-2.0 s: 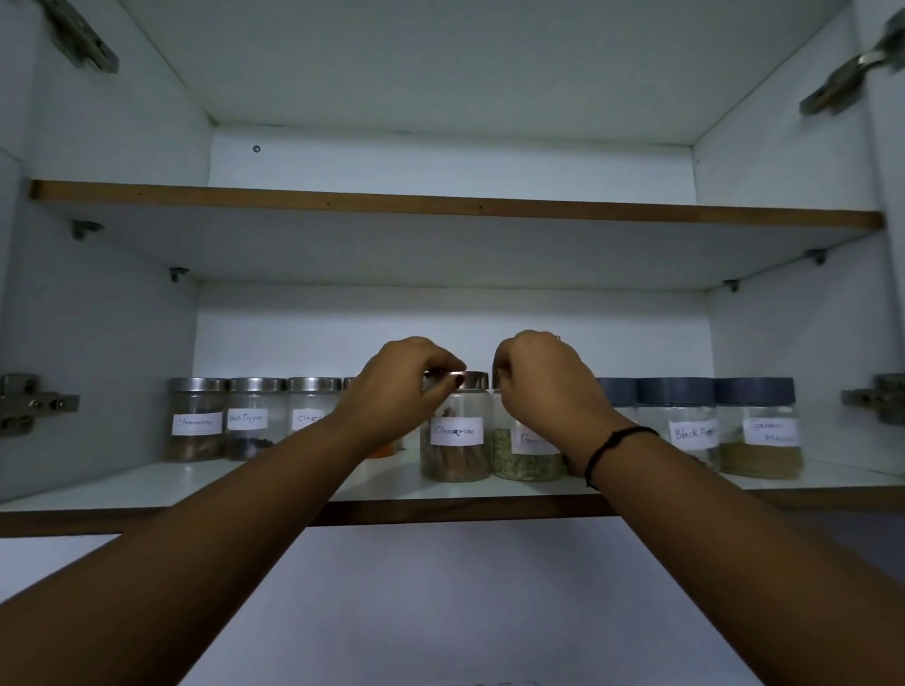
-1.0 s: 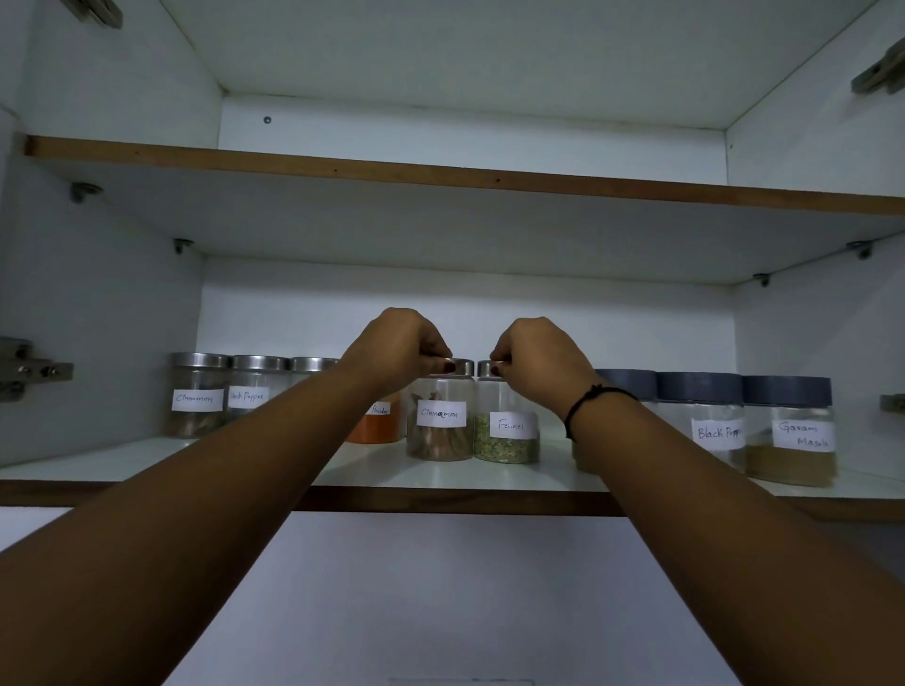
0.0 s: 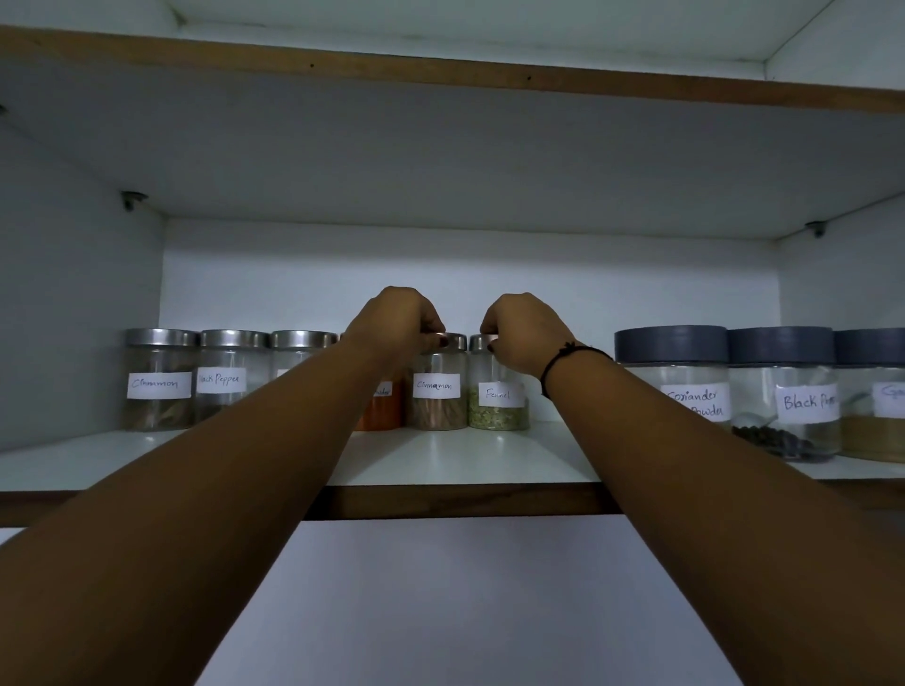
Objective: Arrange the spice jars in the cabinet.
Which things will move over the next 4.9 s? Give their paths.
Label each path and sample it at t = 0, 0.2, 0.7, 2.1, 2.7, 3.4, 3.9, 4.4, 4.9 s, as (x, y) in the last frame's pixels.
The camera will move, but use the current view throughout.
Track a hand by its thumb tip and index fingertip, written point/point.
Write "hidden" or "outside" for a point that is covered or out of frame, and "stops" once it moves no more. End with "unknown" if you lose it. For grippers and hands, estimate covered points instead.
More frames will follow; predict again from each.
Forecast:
cinnamon jar with silver lid: (437, 385) (437, 385) (453, 353) stops
fennel jar with silver lid: (498, 386) (497, 385) (526, 392) stops
coriander powder jar with gray lid: (674, 385) (674, 385) (674, 385) (674, 385) (679, 398) (672, 398) (645, 395) (624, 394) (609, 393)
black pepper jar with gray lid: (785, 393) (785, 393) (785, 393) (785, 393) (816, 400) (813, 400) (783, 400) (741, 395) (716, 394)
left hand: (438, 337)/(440, 332) (438, 337)/(439, 334) (451, 334)/(441, 299) (658, 311)/(643, 295) (704, 337)/(688, 335) (692, 337)/(679, 334) (665, 337)/(652, 339) (645, 338)/(632, 332) (629, 340)/(616, 334)
right hand: (504, 340)/(494, 339) (503, 341)/(495, 341) (495, 326)/(498, 314) (663, 272)/(643, 272) (757, 327)/(753, 352) (763, 327)/(747, 343) (740, 336)/(733, 353) (708, 334)/(698, 345) (691, 338)/(672, 342)

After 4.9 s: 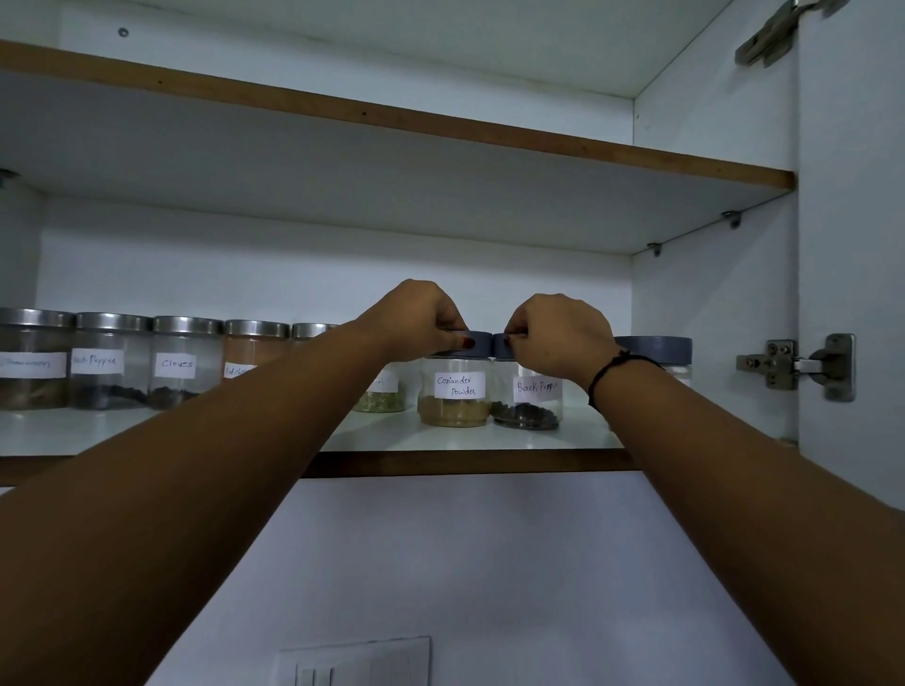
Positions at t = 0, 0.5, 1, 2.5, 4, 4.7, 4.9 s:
coriander powder jar with gray lid: (455, 380) (445, 379) (445, 377) (443, 379) (464, 360) stops
black pepper jar with gray lid: (527, 383) (512, 380) (509, 379) (494, 379) (515, 401) stops
garam masala jar with gray lid: (658, 362) (658, 362) (658, 362) (658, 362) (664, 387) (642, 389) (627, 387)
left hand: (469, 337)/(465, 331) (458, 338)/(455, 333) (452, 340)/(450, 335) (445, 343)/(443, 343) (646, 332)/(629, 348) (622, 336)/(612, 342) (611, 338)/(599, 346)
right hand: (520, 337)/(510, 340) (506, 335)/(505, 340) (511, 335)/(506, 333) (513, 350)/(484, 341) (666, 290)/(661, 296) (635, 325)/(648, 348) (624, 328)/(641, 355)

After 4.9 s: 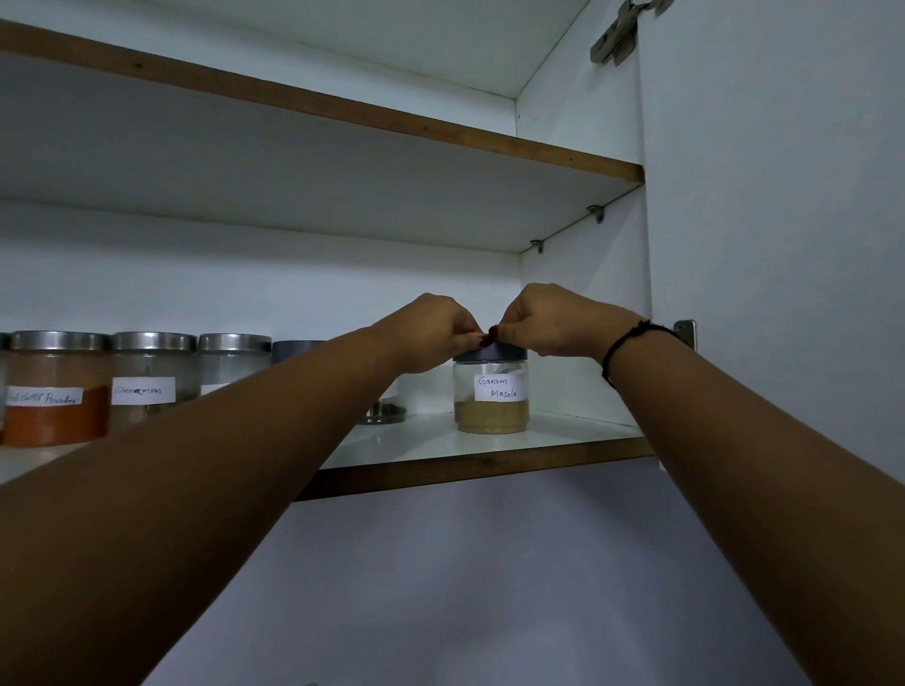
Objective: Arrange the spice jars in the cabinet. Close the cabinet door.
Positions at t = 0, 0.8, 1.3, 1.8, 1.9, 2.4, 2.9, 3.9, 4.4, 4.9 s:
garam masala jar with gray lid: (491, 386) (448, 385) (436, 385) (434, 384) stops
left hand: (482, 335)/(475, 344) (446, 348)/(446, 344) (419, 338)/(415, 359) (427, 348)/(422, 366) (426, 349)/(421, 368) (423, 345)/(422, 360) (411, 327)/(416, 338) (38, 169)/(92, 208) unknown
right hand: (493, 324)/(512, 352) (456, 347)/(457, 348) (450, 339)/(451, 351) (445, 345)/(438, 350) (443, 346)/(436, 351) (438, 348)/(435, 337) (425, 332)/(419, 327) outside/(19, 211) unknown

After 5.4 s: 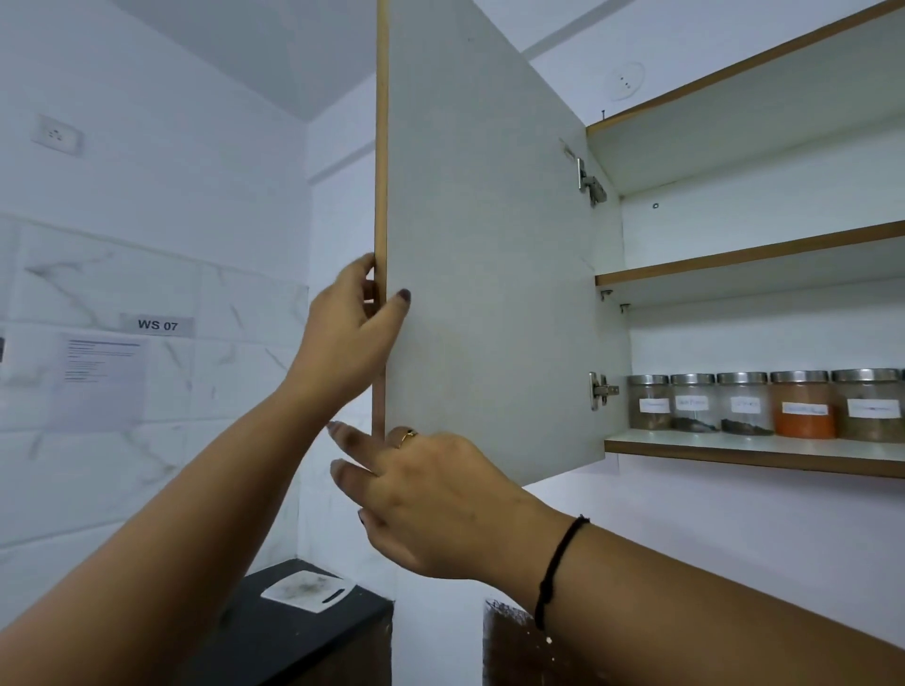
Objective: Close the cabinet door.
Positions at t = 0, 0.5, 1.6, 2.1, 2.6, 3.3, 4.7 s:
wood-grain cabinet door with white interior: (484, 255) (507, 241) (740, 232) (759, 240) (753, 262) (746, 270) (749, 293)
left hand: (402, 287)/(381, 252) (445, 281)/(421, 241) outside outside outside outside outside
right hand: (364, 511)/(347, 468) (399, 505)/(416, 480) outside outside outside outside outside

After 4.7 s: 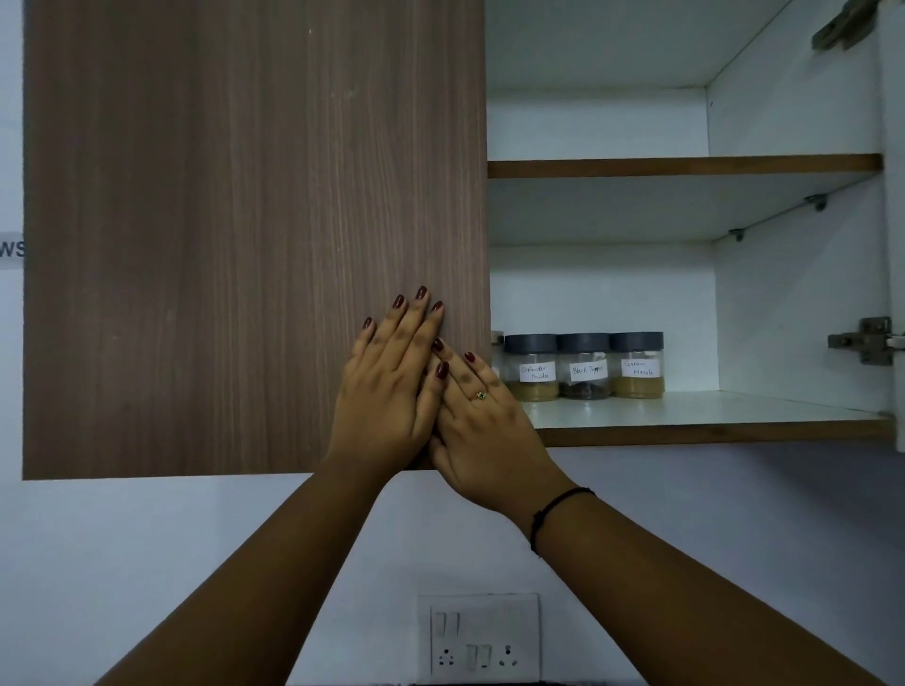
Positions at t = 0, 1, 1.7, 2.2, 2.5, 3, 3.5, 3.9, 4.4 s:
wood-grain cabinet door with white interior: (895, 212) (895, 212) (895, 212) outside outside outside outside outside (887, 146)
left hand: (436, 361)/(432, 307) (740, 379)/(655, 247) unknown
right hand: (423, 423)/(421, 360) (793, 493)/(830, 320) unknown

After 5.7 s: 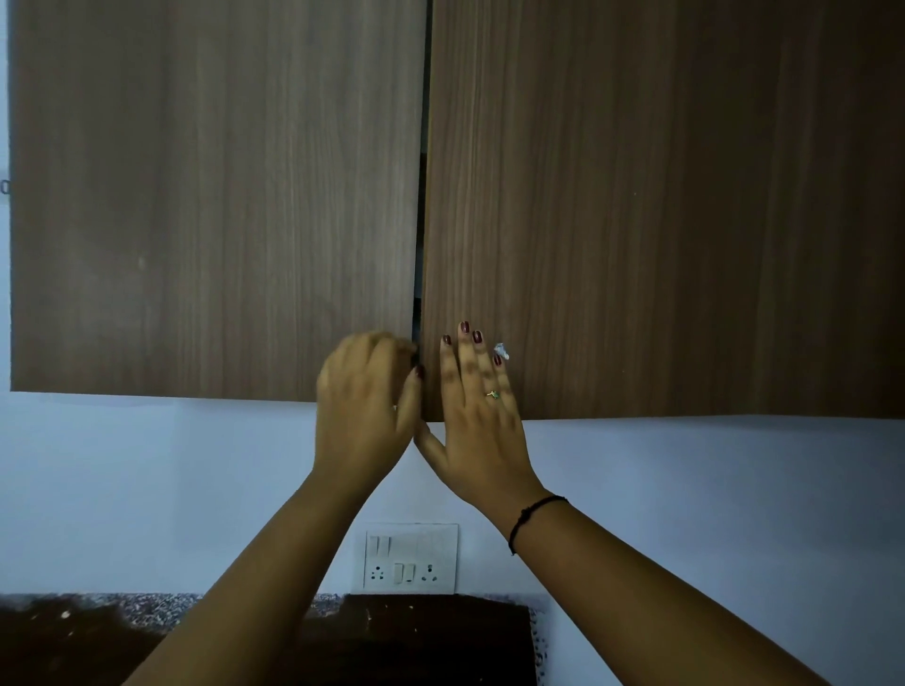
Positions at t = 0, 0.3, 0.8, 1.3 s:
wood-grain cabinet door with white interior: (601, 205) (582, 202) (551, 206) (542, 241)
left hand: (412, 371)/(408, 357) (427, 362)/(427, 309) (423, 365)/(420, 317) (423, 367)/(416, 321)
right hand: (417, 409)/(453, 344) (417, 416)/(451, 347) (420, 413)/(447, 356) (417, 417)/(444, 360)

